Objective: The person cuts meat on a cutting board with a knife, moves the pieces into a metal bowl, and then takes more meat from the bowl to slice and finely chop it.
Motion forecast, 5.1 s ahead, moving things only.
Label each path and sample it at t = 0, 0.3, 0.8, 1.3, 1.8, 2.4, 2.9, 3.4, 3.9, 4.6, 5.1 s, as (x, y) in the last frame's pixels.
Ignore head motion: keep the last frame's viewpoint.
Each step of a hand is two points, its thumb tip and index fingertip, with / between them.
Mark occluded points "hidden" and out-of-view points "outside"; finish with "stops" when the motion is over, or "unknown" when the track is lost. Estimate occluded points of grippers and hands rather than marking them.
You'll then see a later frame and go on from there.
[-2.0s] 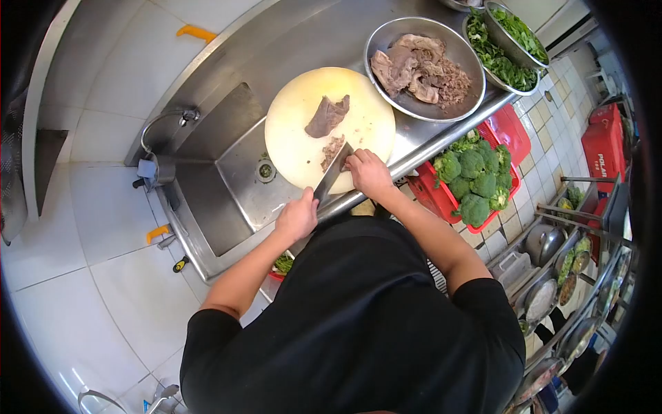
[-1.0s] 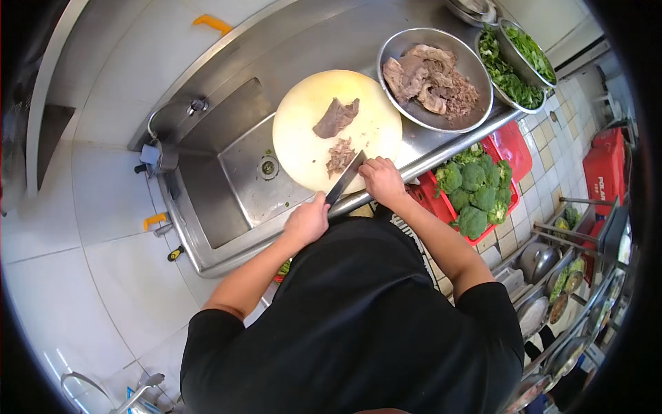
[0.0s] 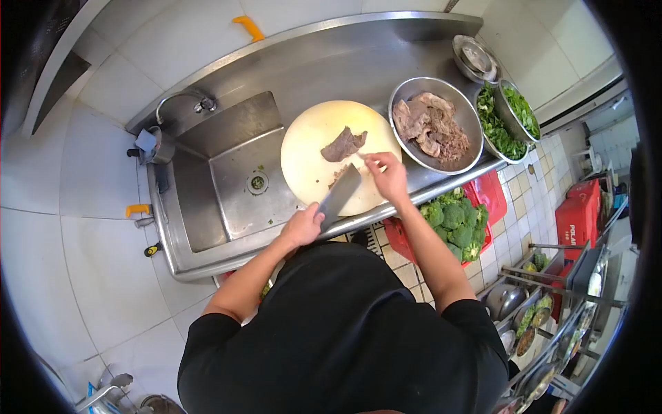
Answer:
steel cleaver: (339, 195) (336, 186) (349, 191) (295, 181) (300, 178) (320, 189) (330, 192) (334, 194) (336, 192) (338, 189) (335, 197)
pile of chopped meat: (337, 177) (337, 177) (337, 177) (339, 185) (335, 187) (335, 188) (338, 188) (338, 190) (341, 191) stops
small strip of meat: (365, 157) (355, 195) hidden hidden hidden hidden hidden hidden hidden hidden hidden
left hand: (323, 215)/(318, 212) (315, 209)/(308, 207) (329, 215)/(321, 212) (285, 202)/(278, 201) (287, 203)/(281, 199) (306, 217)/(299, 213) (320, 223)/(312, 218) (328, 224)/(319, 222) (328, 217)/(318, 213) (326, 218)/(320, 216) (322, 233)/(316, 230)
right hand: (366, 161)/(368, 158) (363, 198)/(362, 189) (359, 200)/(359, 197) (343, 192)/(330, 181) (327, 200)/(331, 180) (339, 197)/(335, 187) (342, 192)/(341, 188) (341, 192)/(341, 191) (344, 192)/(344, 190) (358, 198)/(350, 181) (351, 197)/(351, 189)

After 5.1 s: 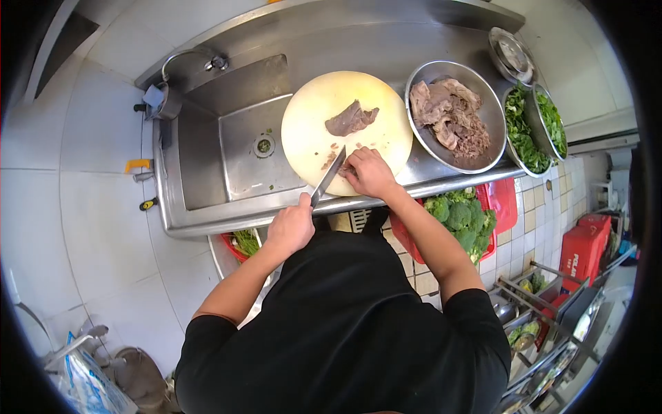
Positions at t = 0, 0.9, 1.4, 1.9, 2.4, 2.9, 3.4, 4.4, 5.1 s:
steel cleaver: (329, 175) (342, 176) (350, 165) (355, 159) (360, 157) (361, 162) (363, 170) (341, 153) (339, 167)
left hand: (309, 212)/(303, 207) (333, 205)/(324, 202) (341, 196)/(332, 193) (343, 189)/(335, 184) (346, 188)/(337, 183) (350, 193)/(340, 187) (349, 200)/(340, 195) (324, 188)/(316, 186) (323, 198)/(315, 194)
right hand: (349, 177)/(350, 169) (360, 181)/(356, 168) (360, 178)/(359, 169) (366, 177)/(363, 170) (375, 174)/(373, 165) (370, 175)/(368, 169) (375, 174)/(375, 169) (363, 178)/(363, 158) (363, 174)/(363, 162)

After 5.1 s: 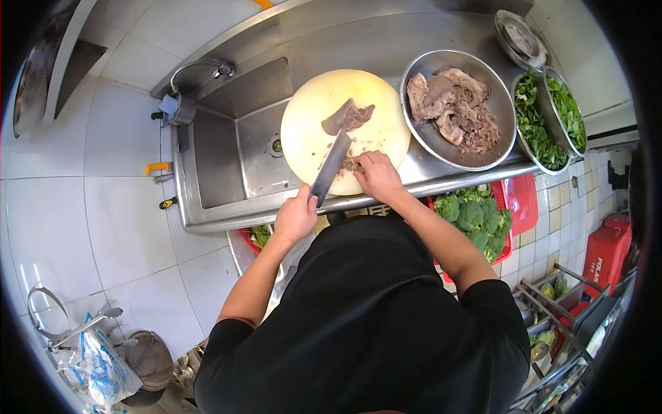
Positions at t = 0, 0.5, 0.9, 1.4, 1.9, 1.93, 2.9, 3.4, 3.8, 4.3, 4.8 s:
steel cleaver: (330, 168) (344, 165) (338, 168) (343, 175) (345, 174) (344, 173) (276, 163) (341, 161) (430, 124) (334, 108) (290, 148)
pile of chopped meat: (349, 165) (337, 158) (338, 157) (345, 160) (345, 161) (345, 161) (346, 162) (347, 153) (447, 121) hidden hidden
left hand: (314, 198)/(308, 194) (324, 197)/(318, 192) (316, 200)/(310, 194) (326, 206)/(318, 202) (325, 203)/(319, 199) (324, 201)/(317, 197) (268, 182)/(271, 182) (342, 190)/(343, 188) (409, 169)/(407, 159) (327, 139)/(326, 140) (281, 171)/(281, 169)
right hand: (357, 174)/(357, 162) (355, 173)/(356, 167) (358, 173)/(360, 162) (367, 178)/(369, 166) (371, 180)/(371, 168) (371, 180)/(371, 168) (349, 179)/(371, 139) (334, 153)/(357, 137) (439, 111)/(450, 107) (455, 108)/(456, 102) (352, 130)/(344, 114)

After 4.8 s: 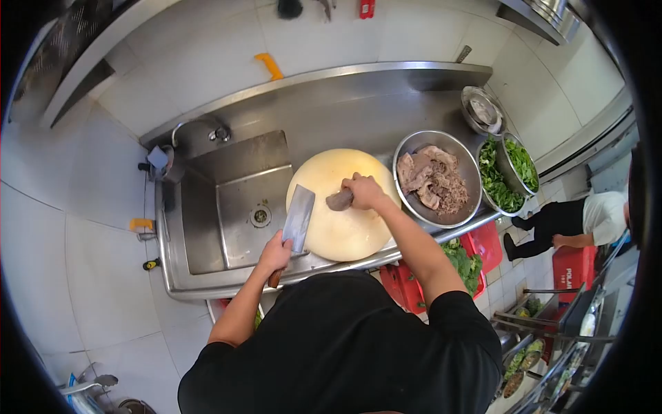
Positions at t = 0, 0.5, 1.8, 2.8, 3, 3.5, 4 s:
steel cleaver: (298, 219) (326, 226) (331, 218) (341, 215) (341, 215) (349, 210) (343, 212)
dark chunk of cooked meat: (341, 199) (353, 231) (342, 228) stops
left hand: (290, 241)/(288, 239) (308, 243)/(305, 238) (314, 242)/(310, 235) (320, 241)/(317, 231) (319, 239)/(317, 231) (328, 237)/(324, 230) (325, 234)/(320, 229)
right hand: (353, 204)/(345, 189) (367, 234)/(354, 219) (346, 225)/(353, 210) stops

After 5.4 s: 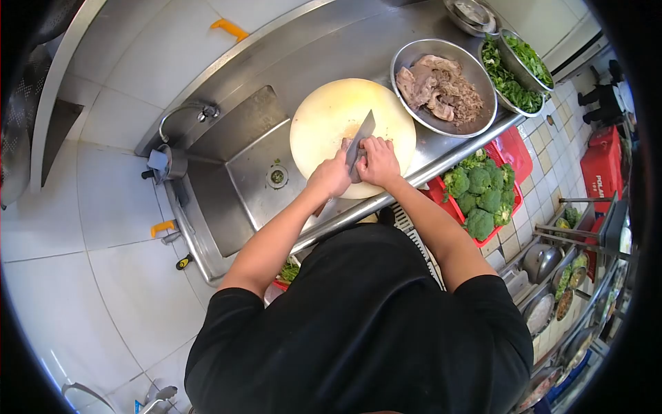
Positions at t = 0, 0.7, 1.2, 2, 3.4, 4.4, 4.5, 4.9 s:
steel cleaver: (359, 141) (345, 166) (356, 143) (349, 160) (349, 164) (363, 143) (353, 155) (361, 147)
left hand: (344, 171)/(339, 162) (334, 193)/(327, 186) (342, 168)/(335, 163) (335, 188)/(327, 181) (337, 190)/(330, 185) (348, 164)/(342, 161) (338, 176)/(331, 174) (345, 169)/(340, 167)

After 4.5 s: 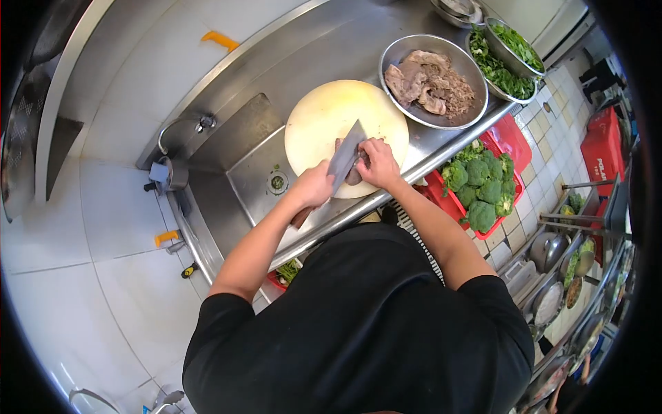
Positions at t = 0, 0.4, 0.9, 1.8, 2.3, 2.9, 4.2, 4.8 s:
steel cleaver: (345, 154) (354, 146) (357, 147) (358, 149) (356, 143) (345, 163) (351, 162) (362, 143)
left hand: (332, 176)/(326, 174) (339, 169)/(334, 167) (343, 168)/(339, 164) (347, 179)/(339, 171) (342, 166)/(335, 161) (330, 187)/(322, 184) (338, 185)/(331, 181) (351, 172)/(343, 168)

